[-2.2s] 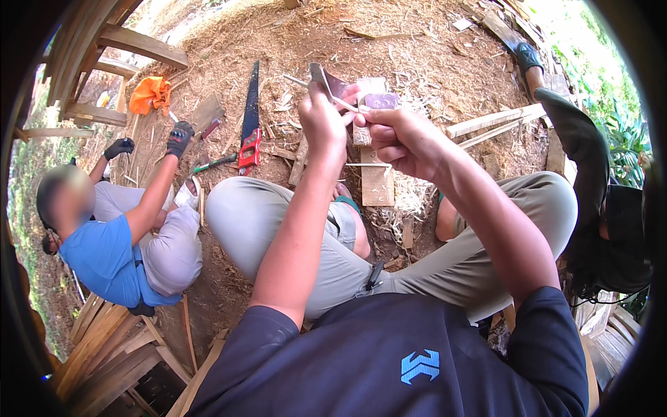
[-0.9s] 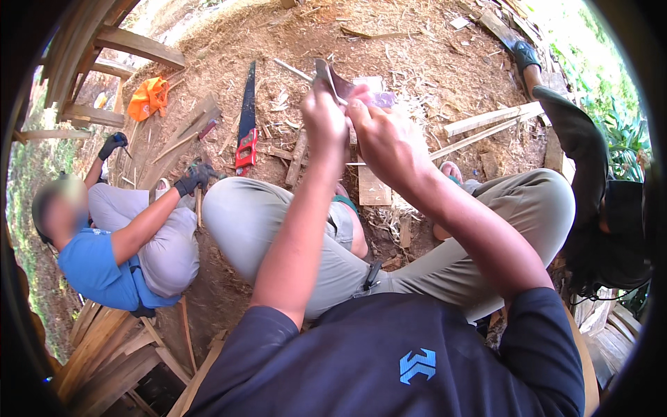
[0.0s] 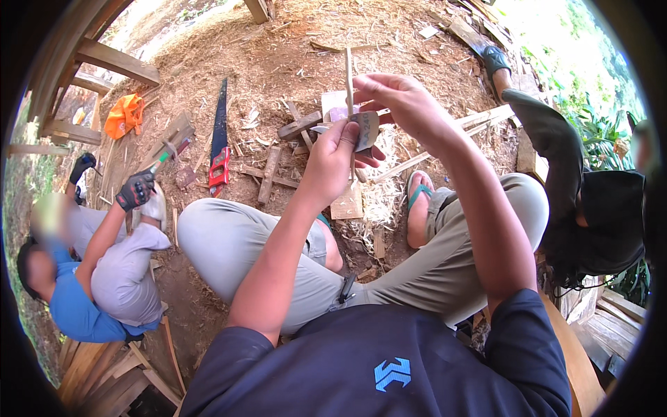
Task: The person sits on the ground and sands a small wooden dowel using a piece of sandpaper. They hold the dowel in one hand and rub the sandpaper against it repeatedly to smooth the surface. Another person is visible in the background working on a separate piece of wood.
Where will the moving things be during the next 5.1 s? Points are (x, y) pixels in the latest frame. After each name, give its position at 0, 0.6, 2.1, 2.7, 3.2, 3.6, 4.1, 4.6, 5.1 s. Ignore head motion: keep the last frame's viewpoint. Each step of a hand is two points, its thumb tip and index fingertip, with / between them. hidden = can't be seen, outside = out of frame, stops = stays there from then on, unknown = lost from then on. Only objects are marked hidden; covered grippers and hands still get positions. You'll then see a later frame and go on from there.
thin wooden dowel: (350, 108) (406, 55) (379, 72) (345, 56) (341, 67) (334, 55) (342, 60) (374, 85) (377, 80)
folded piece of sandpaper: (362, 130) (323, 117) (342, 129) (305, 106) (316, 81) (287, 81) (296, 84) (318, 94) (340, 106)
left hand: (353, 119)/(372, 130) (311, 115)/(322, 109) (339, 117)/(349, 128) (304, 88)/(308, 103) (325, 66)/(323, 68) (289, 66)/(289, 74) (299, 70)/(297, 76) (326, 81)/(322, 87) (339, 85)/(335, 101)
right hand: (359, 78)/(351, 84) (434, 37)/(430, 33) (491, 52)/(489, 42) (454, 7)/outside (356, 68)/(361, 66) (433, 37)/(405, 14) (406, 24)/(385, 16) (345, 87)/(344, 84) (367, 52)/(359, 45)

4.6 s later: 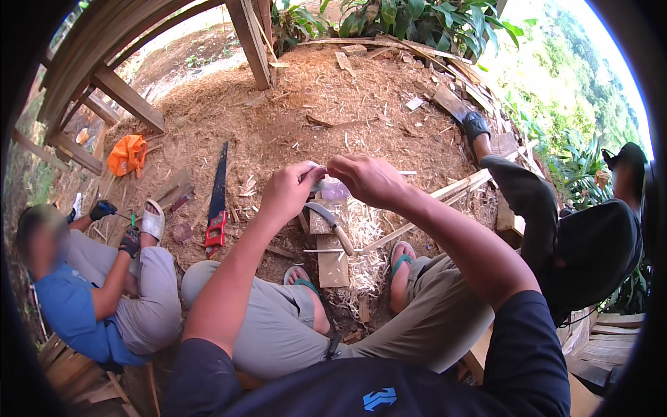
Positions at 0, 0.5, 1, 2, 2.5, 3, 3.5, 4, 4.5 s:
thin wooden dowel: (363, 172) (365, 167) (361, 157) (363, 149) (360, 145) (364, 145) (354, 146) (370, 134) (383, 126)
folded piece of sandpaper: (314, 178) (333, 191) (347, 210) (342, 193) (340, 190) (340, 190) (328, 186) (324, 179) (323, 183)
left hand: (321, 168)/(318, 171) (332, 172)/(328, 185) (353, 188)/(344, 205) (340, 182)/(339, 194) (339, 180)/(337, 186) (339, 180)/(335, 186) (327, 174)/(320, 183) (317, 160)/(319, 178) (319, 167)/(320, 181)
right hand: (337, 176)/(337, 171) (358, 141)/(351, 134) (376, 120)/(369, 124) (370, 133)/(368, 121) (351, 156)/(351, 143) (374, 127)/(370, 128) (392, 126)/(382, 115) (359, 148)/(364, 148) (386, 121)/(381, 117)

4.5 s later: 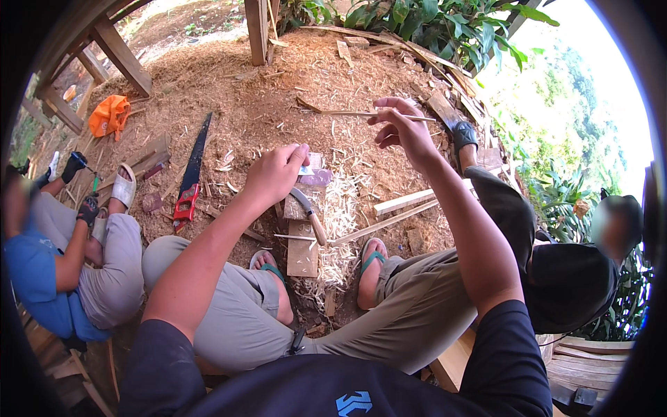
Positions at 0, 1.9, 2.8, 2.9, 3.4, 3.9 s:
thin wooden dowel: (378, 116) (366, 135) (358, 131) (361, 132) (357, 127) (341, 121)
folded piece of sandpaper: (306, 166) (303, 152) (295, 148) (297, 148) (293, 146) (284, 141)
left hand: (305, 147)/(302, 163) (317, 148)/(314, 145) (313, 149)/(307, 145) (315, 150)/(309, 145) (311, 147)/(305, 144) (297, 142)/(293, 143)
right hand: (382, 111)/(377, 107) (370, 127)/(355, 126) (346, 138)/(340, 135) (345, 140)/(339, 138) (361, 121)/(358, 125) (369, 122)/(368, 114)

